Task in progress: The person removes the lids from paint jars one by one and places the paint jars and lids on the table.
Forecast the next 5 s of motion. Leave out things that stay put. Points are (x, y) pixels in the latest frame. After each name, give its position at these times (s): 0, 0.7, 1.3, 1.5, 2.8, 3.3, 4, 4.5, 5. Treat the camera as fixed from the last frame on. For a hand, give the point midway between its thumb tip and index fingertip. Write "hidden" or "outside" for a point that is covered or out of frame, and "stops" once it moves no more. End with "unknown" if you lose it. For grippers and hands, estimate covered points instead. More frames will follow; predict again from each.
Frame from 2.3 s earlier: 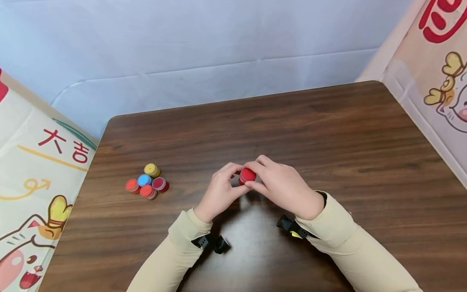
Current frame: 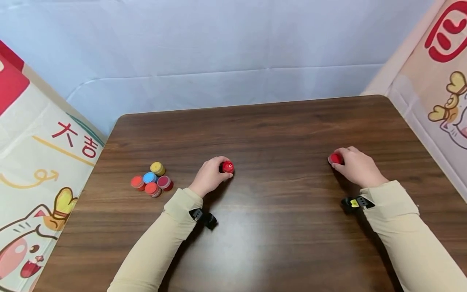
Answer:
orange paint jar: (138, 183) (138, 183) (138, 183) (138, 185) (251, 173) stops
orange jar lid: (136, 181) (136, 181) (136, 181) (136, 183) (254, 168) stops
left hand: (237, 170) (222, 158) (142, 179) (145, 185) (259, 174) stops
right hand: (338, 159) (337, 158) (337, 158) (337, 158) (254, 173) (256, 175) (253, 171) (253, 167) (256, 173)

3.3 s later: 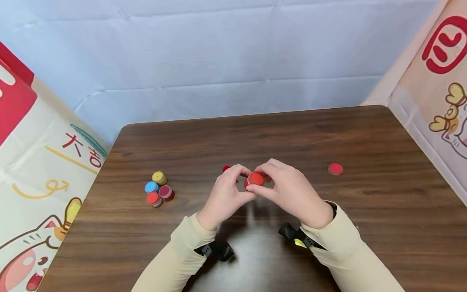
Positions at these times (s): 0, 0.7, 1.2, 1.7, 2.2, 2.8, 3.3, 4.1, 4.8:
right hand: (258, 185) (255, 181) (254, 178) (258, 183) (255, 178) (258, 176) stops

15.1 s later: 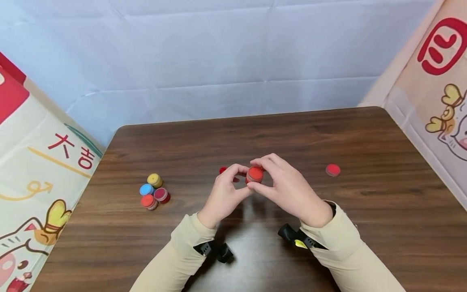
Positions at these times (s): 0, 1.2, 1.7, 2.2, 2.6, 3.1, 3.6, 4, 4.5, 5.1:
orange paint jar: (253, 178) (254, 181) (252, 178) (253, 181) (254, 182) (251, 180) (244, 175) (242, 174) stops
orange jar lid: (255, 174) (256, 175) (253, 172) (255, 175) (256, 176) (259, 173) (288, 159) (326, 165) (354, 170) (350, 169)
left hand: (259, 180) (259, 181) (259, 179) (260, 181) (261, 182) (260, 180) (253, 176) (249, 175) (246, 174) (245, 170)
right hand: (254, 176) (258, 177) (255, 175) (256, 177) (256, 178) (261, 175) (288, 159) (327, 165) (355, 170) (352, 170)

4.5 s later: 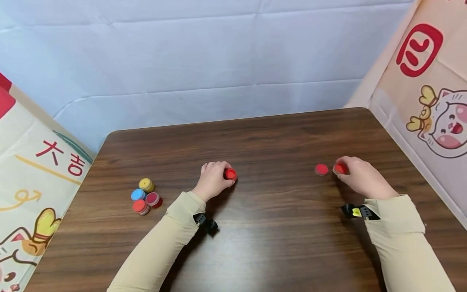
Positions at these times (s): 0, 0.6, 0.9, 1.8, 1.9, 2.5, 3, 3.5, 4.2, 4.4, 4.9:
orange-red paint jar with lid: (141, 207) (141, 207) (141, 207) (141, 205) (141, 205) (143, 185) (213, 177) (244, 188) stops
left hand: (237, 176) (236, 172) (213, 178) (146, 208) (148, 207) (155, 185) (223, 179) (248, 192) (251, 189) stops
right hand: (342, 169) (339, 169) (340, 169) (341, 167) (341, 167) (336, 156) (276, 157) (248, 192) stops

